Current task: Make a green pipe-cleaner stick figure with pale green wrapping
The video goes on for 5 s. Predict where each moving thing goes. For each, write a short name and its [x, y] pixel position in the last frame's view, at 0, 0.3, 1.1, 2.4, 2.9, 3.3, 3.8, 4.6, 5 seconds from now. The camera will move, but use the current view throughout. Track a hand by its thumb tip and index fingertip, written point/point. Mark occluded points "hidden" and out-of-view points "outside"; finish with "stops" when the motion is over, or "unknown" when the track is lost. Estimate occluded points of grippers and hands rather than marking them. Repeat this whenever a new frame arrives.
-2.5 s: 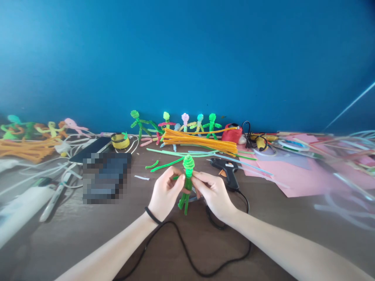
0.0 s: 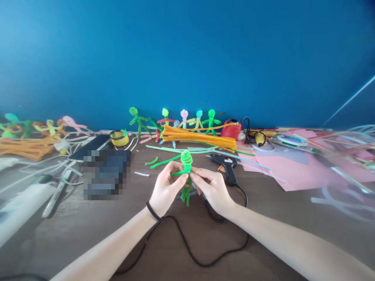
right hand: [191, 175]/[182, 171] [191, 175]/[182, 171] [191, 176]/[181, 171] [190, 175]/[181, 174] [190, 175]/[181, 172] [189, 174]/[180, 175] [190, 176]/[183, 181] [191, 175]/[182, 175] [190, 176]/[181, 173]

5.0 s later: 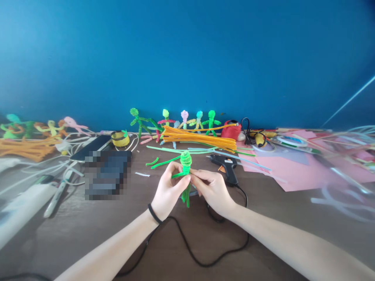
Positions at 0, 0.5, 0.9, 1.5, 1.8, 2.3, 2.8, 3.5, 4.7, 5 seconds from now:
left hand: [191, 176]/[182, 176] [190, 175]/[183, 177] [190, 177]/[182, 177] [188, 175]/[182, 177] [188, 176]/[182, 177] [185, 175]/[182, 176] [182, 174]/[183, 175] [186, 173]/[180, 167] [183, 172]/[182, 171] [185, 173]/[180, 174]
right hand: [191, 177]/[182, 173] [190, 178]/[182, 177] [190, 177]/[181, 175] [190, 177]/[181, 177] [190, 177]/[183, 183] [190, 176]/[184, 185] [191, 176]/[183, 179] [194, 171]/[185, 169] stops

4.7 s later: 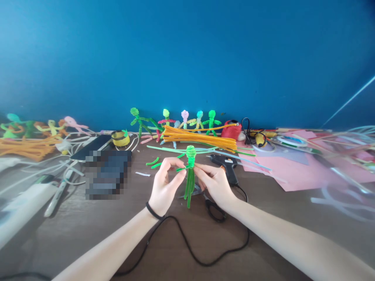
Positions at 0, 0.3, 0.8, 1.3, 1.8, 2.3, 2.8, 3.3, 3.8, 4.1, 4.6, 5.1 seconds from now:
left hand: [184, 171]/[183, 170] [186, 172]/[181, 173] [187, 176]/[182, 181] [185, 174]/[183, 176] [185, 174]/[185, 173] [188, 175]/[185, 173] [183, 173]/[185, 176] [189, 172]/[187, 176] [189, 174]/[187, 177] [191, 175]/[188, 177] [191, 177]/[189, 177] [173, 159]/[169, 164]

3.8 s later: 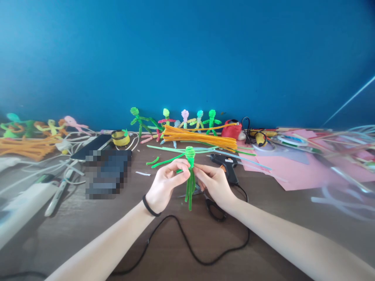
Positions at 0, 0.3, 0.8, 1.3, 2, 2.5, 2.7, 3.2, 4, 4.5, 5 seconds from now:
green pipe-cleaner stick figure: [191, 170] [191, 170] [191, 170] [190, 170] [190, 170] [190, 171] [190, 171] [189, 172] [184, 171] [183, 173] [180, 172]
left hand: [189, 174]/[187, 176] [191, 175]/[188, 177] [191, 176]/[189, 176] [173, 158]/[170, 164] [174, 163]/[175, 164] [182, 164]/[184, 168] [189, 171]/[184, 171] [186, 170]/[182, 173] [187, 174]/[187, 172] [184, 173]/[188, 180] [182, 175]/[184, 177]
right hand: [195, 169]/[186, 166] [194, 170]/[186, 166] [194, 169]/[186, 166] [194, 170]/[186, 167] [194, 170]/[186, 169] [194, 170]/[185, 169] [194, 171]/[186, 171] [194, 172]/[187, 179] [193, 173]/[183, 164] [196, 176]/[184, 168] [197, 167]/[187, 160]

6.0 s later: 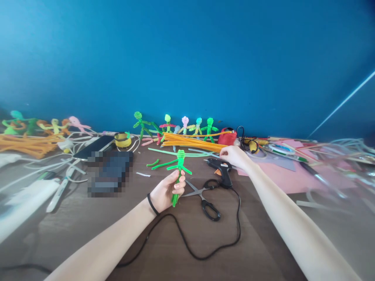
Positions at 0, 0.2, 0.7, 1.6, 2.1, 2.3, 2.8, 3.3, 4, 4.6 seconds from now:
pale green pipe cleaner: [176, 153] [176, 153] [187, 155] [197, 145] [208, 191] [210, 193] [200, 168] [201, 181] stops
right hand: [221, 157]/[220, 159] [223, 153]/[221, 155] [193, 156]/[191, 155] [203, 147]/[197, 146] [219, 188]/[224, 189] [199, 175]/[203, 178] [196, 165]/[192, 170] [192, 176]/[191, 183] stops

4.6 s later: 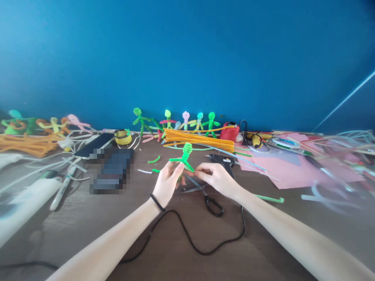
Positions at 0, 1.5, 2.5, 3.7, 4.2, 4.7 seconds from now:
green pipe-cleaner stick figure: [183, 162] [205, 201] [191, 177] [200, 190] [205, 204] [192, 196]
pale green pipe cleaner: [206, 178] [212, 172] [235, 169] [207, 177] [208, 177] [239, 182]
left hand: [186, 164]/[186, 167] [207, 199]/[204, 202] [195, 179]/[194, 180] [204, 189]/[197, 191] [206, 204]/[203, 208] [193, 193]/[195, 193]
right hand: [195, 173]/[195, 178] [203, 182]/[207, 182] [197, 181]/[202, 185] [203, 182]/[202, 185] [199, 183]/[199, 188] [195, 188]/[197, 192]

